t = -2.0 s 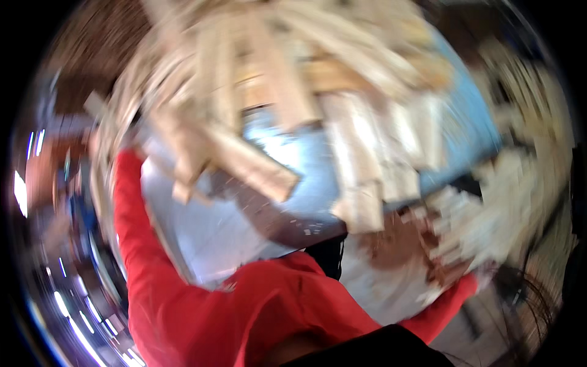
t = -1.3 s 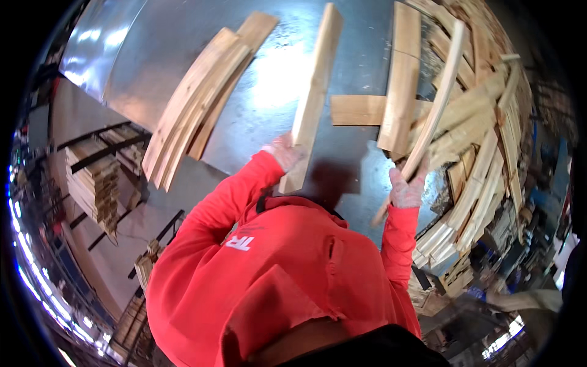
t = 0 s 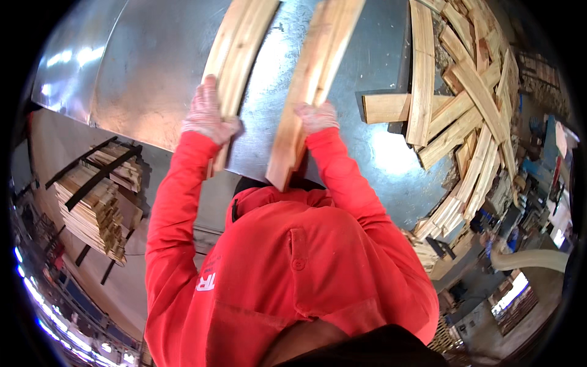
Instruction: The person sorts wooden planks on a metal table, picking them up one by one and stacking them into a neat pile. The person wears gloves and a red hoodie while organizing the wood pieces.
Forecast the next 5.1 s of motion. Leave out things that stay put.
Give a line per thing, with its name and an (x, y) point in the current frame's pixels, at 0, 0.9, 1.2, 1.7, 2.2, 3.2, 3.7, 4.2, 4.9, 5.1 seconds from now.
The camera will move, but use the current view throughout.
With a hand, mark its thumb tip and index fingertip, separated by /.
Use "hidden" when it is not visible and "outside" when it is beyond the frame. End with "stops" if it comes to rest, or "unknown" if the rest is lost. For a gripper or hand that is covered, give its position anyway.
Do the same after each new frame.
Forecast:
stack of curved wooden planks: (234, 64) (203, 80) (203, 80) (203, 80) (203, 80) (203, 80) (197, 79) (222, 83) stops
small bunch of wooden planks: hidden (458, 80) (449, 94) (412, 81) (343, 82) (281, 71) (265, 93) hidden hidden hidden
pink-streaked wooden plank: hidden (500, 123) (467, 93) (399, 100) hidden hidden hidden hidden hidden hidden
bundle of curved wooden planks: hidden hidden hidden hidden hidden hidden hidden (423, 94) (425, 83) (405, 100)
left hand: (234, 115)/(207, 78) (396, 99)/(381, 74) (417, 96)/(412, 88) (360, 100)/(354, 92) (331, 100)/(309, 85) (280, 129)/(251, 99) (146, 110)/(134, 113) (379, 171)/(372, 163) outside/(366, 8) (405, 108)/(403, 107)
right hand: (294, 115)/(298, 115) (445, 79)/(439, 72) (478, 121)/(487, 98) (399, 104)/(402, 91) (370, 105)/(366, 95) (262, 64)/(280, 57) (348, 80)/(368, 63) (385, 157)/(391, 132) (444, 116)/(444, 112) (436, 129)/(444, 102)

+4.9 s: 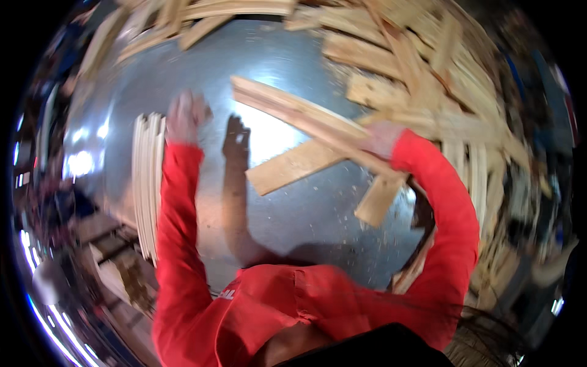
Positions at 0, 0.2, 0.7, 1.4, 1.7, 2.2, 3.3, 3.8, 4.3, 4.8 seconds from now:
light tan wooden plank: (303, 161) (303, 161) (303, 161) (303, 161) (303, 161) (301, 144) (240, 189) stops
bundle of curved wooden planks: (314, 121) (285, 156) (266, 152) (270, 181) (261, 182) (217, 207) (225, 181) (222, 186) (217, 199) (219, 198)
curved wooden plank: hidden (415, 124) (339, 138) hidden hidden hidden hidden hidden hidden hidden
yellowish wooden plank: hidden hidden (376, 137) (384, 131) (273, 170) hidden hidden hidden hidden hidden
tan wooden plank: hidden hidden hidden hidden hidden hidden (325, 108) (346, 140) (281, 186) hidden
pale curved wooden plank: hidden hidden hidden hidden hidden hidden hidden (329, 113) (329, 113) (317, 92)
left hand: (180, 98)/(193, 104) (278, 168)/(295, 162) (273, 154)/(267, 153) (271, 196)/(265, 186) (267, 207)/(244, 185) (209, 229)/(213, 197) (235, 213)/(236, 205) (232, 216)/(231, 209) (230, 225)/(222, 218) (235, 229)/(212, 216)
right hand: (353, 146)/(364, 138) (336, 170)/(341, 131) (402, 139)/(386, 126) (359, 150)/(385, 152) (282, 203)/(290, 183) (336, 161)/(336, 138) (154, 21)/(175, 8) (332, 166)/(325, 131) (260, 132)/(259, 116) (328, 107)/(328, 69)

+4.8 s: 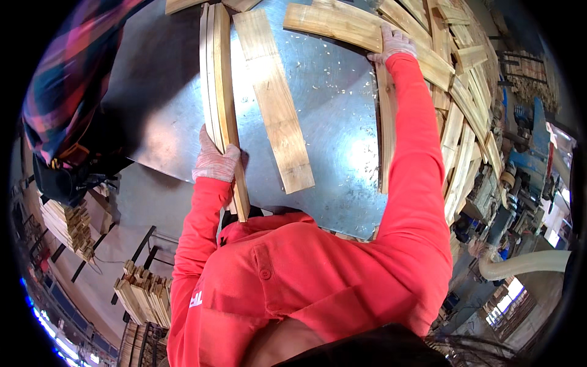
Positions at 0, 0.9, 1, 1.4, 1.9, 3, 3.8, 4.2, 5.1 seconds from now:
light tan wooden plank: (273, 99) (276, 121) (278, 135) (296, 165) (208, 95) hidden hidden hidden hidden
bundle of curved wooden planks: (222, 101) (219, 152) (232, 155) (239, 122) (216, 142) (247, 85) (245, 123) stops
pale wooden plank: hidden hidden hidden (503, 181) (466, 112) hidden hidden hidden hidden
yellowish wooden plank: hidden hidden hidden hidden (412, 39) (417, 29) (355, 101) (360, 84) (310, 85)
whitish knotted wooden plank: hidden hidden hidden hidden hidden hidden (449, 82) (390, 114) (345, 112)
left hand: (231, 143)/(202, 123) (231, 168)/(206, 148) (249, 173)/(223, 155) (285, 160)/(269, 152) (212, 176)/(183, 163) (232, 166)/(203, 136) (359, 153)/(349, 148) (382, 163)/(373, 145) (333, 174)/(328, 160)
right hand: (366, 53)/(381, 24) (291, 163)/(299, 127) (307, 178)/(311, 142) (316, 201)/(314, 177) (466, 123)/(474, 102) (423, 54)/(430, 60) (454, 120)/(457, 110) (440, 126)/(462, 104) (417, 130)/(417, 87)

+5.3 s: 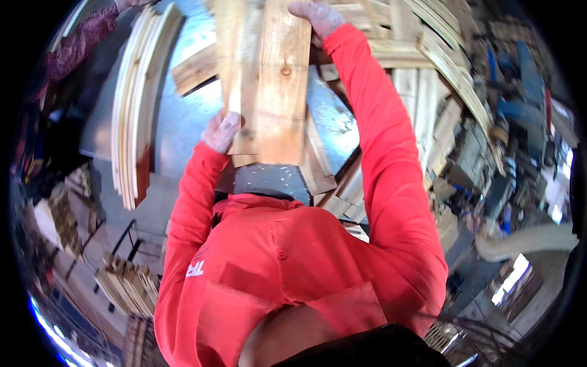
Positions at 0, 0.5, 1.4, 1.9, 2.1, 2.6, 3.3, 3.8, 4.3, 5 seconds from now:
bundle of curved wooden planks: (139, 101) (139, 101) (139, 101) (139, 126) (138, 120) (145, 121) (125, 115) stops
yellowish wooden plank: (227, 64) (231, 70) (236, 82) hidden hidden hidden hidden hidden hidden hidden
knotted wooden plank: (284, 73) (255, 71) (259, 79) hidden hidden hidden hidden hidden hidden hidden
curved wooden plank: hidden hidden hidden (268, 75) (186, 118) (158, 128) hidden hidden hidden hidden
pair of tan wooden planks: hidden hidden hidden hidden (263, 56) (263, 56) (237, 78) (251, 94) (169, 92) (156, 123)
left hand: (234, 120)/(235, 112) (246, 114)/(254, 100) (241, 126)/(226, 119) (161, 164)/(145, 162) (137, 168)/(116, 167) (123, 180)/(124, 170) (208, 174)/(187, 151) (232, 126)/(220, 77) (176, 161)/(157, 159) (250, 120)/(248, 110)
right hand: (282, 17)/(282, 19) (404, 50)/(419, 23) (245, 77)/(294, 43) (243, 54)/(264, 31) (171, 107)/(197, 80) (141, 119)/(167, 96) (257, 71)/(278, 66) (278, 100)/(277, 69) (382, 29)/(383, 3) (329, 92)/(357, 53)

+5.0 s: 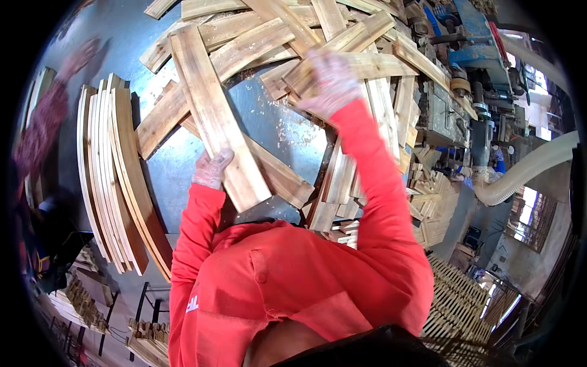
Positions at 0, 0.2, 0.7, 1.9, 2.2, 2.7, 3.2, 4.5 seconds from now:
bunch of pale wooden planks: (216, 117) (206, 113) (246, 159) (238, 112) (172, 131) (159, 140) (77, 161) hidden
pinkish wooden plank: hidden (364, 70) (261, 105) hidden hidden hidden hidden hidden
long pinkish wooden plank: (220, 66) (220, 66) (220, 66) (220, 66) (222, 67) (314, 31) (301, 61) hidden
pale curved wooden plank: hidden hidden hidden hidden hidden (247, 4) (247, 4) (201, 9)
left hand: (223, 156)/(219, 147) (217, 166)/(213, 158) (242, 141)/(244, 133) (250, 147)/(236, 135) (189, 180)/(167, 164) (182, 209)/(159, 205) (100, 227)/(80, 224) (197, 174)/(196, 170)
right hand: (288, 109)/(304, 64) (349, 86)/(349, 48) (257, 34)/(274, 21) (274, 81)/(284, 51) (255, 55)/(236, 32) (377, 9)/outside (364, 41)/(337, 6) (259, 25)/outside

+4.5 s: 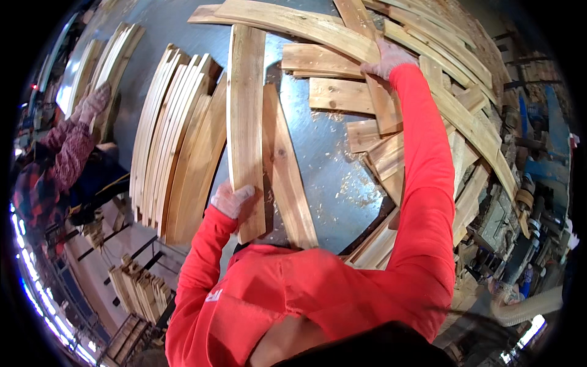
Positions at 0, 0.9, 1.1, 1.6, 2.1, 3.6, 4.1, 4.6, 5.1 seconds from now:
pair of tan wooden planks: (197, 165) (197, 165) (197, 165) (197, 165) (197, 165) (205, 180) (213, 167) (171, 186) (122, 121)
brownish wooden plank: (246, 128) (258, 102) (242, 113) (252, 131) (246, 153) hidden hidden hidden hidden
pale curved wooden plank: (307, 26) (285, 122) (268, 135) (269, 125) (276, 119) stops
pale wooden plank: hidden (402, 165) (398, 157) (347, 160) (343, 121) (245, 169) (222, 157) hidden hidden
left hand: (252, 188)/(253, 183) (280, 170)/(282, 163) (260, 185)/(261, 175) (257, 179)/(252, 157) (236, 178)/(234, 162) (182, 234)/(170, 236) (233, 233)/(212, 214) (181, 251)/(161, 218) (120, 169)/(105, 148)
right hand: (360, 65)/(377, 40) (371, 166)/(415, 163) (368, 169)/(412, 158) (330, 202)/(341, 166) (325, 161)/(363, 137) (225, 196)/(252, 161) (219, 187)/(238, 163) (241, 181)/(243, 163) (203, 175)/(230, 156)

